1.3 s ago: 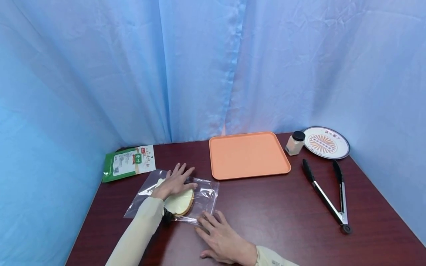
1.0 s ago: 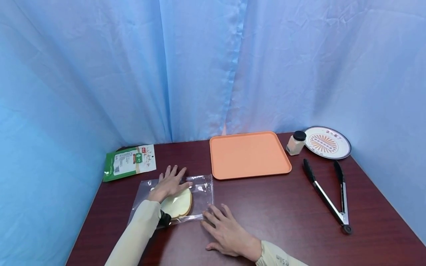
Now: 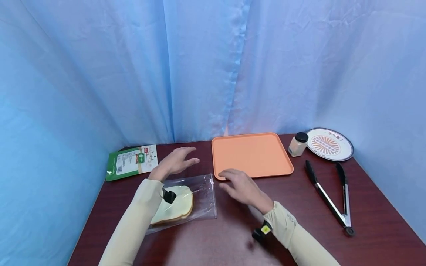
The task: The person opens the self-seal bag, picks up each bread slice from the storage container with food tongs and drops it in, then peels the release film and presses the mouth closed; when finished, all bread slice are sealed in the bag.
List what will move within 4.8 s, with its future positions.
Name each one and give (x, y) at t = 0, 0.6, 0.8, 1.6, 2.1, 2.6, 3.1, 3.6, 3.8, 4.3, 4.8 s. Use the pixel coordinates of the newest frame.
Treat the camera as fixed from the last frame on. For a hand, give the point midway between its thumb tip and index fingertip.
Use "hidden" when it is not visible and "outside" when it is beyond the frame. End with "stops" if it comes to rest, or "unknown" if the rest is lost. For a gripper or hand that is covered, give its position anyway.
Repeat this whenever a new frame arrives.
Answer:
left hand: (201, 154) (211, 170) (213, 173) stops
right hand: (222, 179) (215, 169) (214, 170) (213, 173) (214, 174) (216, 174) (219, 175) (222, 175) (223, 175) (227, 175) (231, 174)

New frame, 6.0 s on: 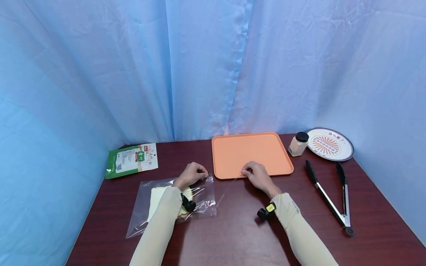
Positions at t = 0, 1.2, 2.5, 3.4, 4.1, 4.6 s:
thin clear release film strip: (226, 191) (231, 188) (228, 191) (235, 195) (246, 188) (254, 182)
right hand: (245, 171) (251, 178) (245, 182) (256, 182) (268, 182) (278, 181)

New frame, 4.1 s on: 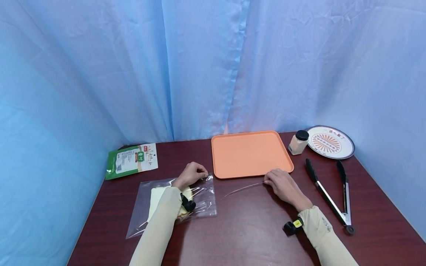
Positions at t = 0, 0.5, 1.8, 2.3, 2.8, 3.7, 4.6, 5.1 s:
thin clear release film strip: (246, 187) (254, 181) (260, 181) stops
left hand: (212, 175) (212, 175) (200, 163) (183, 174) (176, 185) (170, 197) (172, 219) (166, 209)
right hand: (268, 181) (278, 180) (245, 187) (206, 213) (187, 225) (191, 216) (194, 200) (199, 189)

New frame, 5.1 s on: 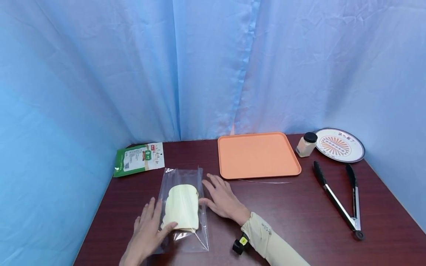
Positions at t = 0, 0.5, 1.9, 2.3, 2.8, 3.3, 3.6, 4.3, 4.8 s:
clear self-seal bag with bread slices: (181, 208) (181, 209) (181, 208) (180, 201) (179, 191) (179, 192) (182, 194) (181, 208) (177, 238)
left hand: (173, 208) (158, 184) (164, 188) (160, 182) (152, 180) (149, 185) (150, 188) (147, 198) (151, 216)
right hand: (205, 188) (210, 182) (208, 183) (209, 177) (209, 174) (212, 177) (214, 177) (216, 189) (213, 211)

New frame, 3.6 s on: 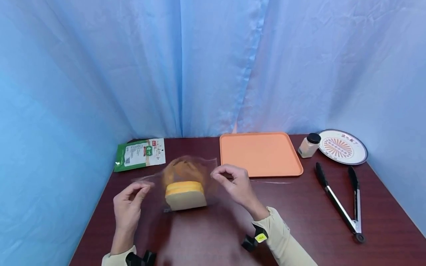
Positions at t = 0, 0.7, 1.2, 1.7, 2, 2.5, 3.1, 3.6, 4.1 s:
clear self-seal bag with bread slices: (184, 192) (183, 206) (178, 237) (182, 221) (182, 212) (182, 208) stops
left hand: (152, 185) (149, 195) (152, 213) (166, 195) (166, 190) (167, 183) (172, 170) (169, 170) (168, 166)
right hand: (217, 176) (219, 189) (215, 210) (213, 190) (213, 185) (212, 178) (209, 168) (212, 167) (212, 164)

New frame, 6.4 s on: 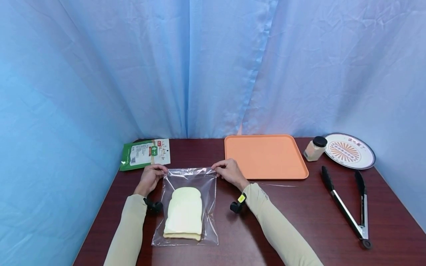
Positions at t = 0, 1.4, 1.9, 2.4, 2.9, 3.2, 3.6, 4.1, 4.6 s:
right hand: (217, 168) (215, 168) (217, 167) (218, 167) (219, 168) (218, 163) (192, 163) (177, 168) (175, 169)

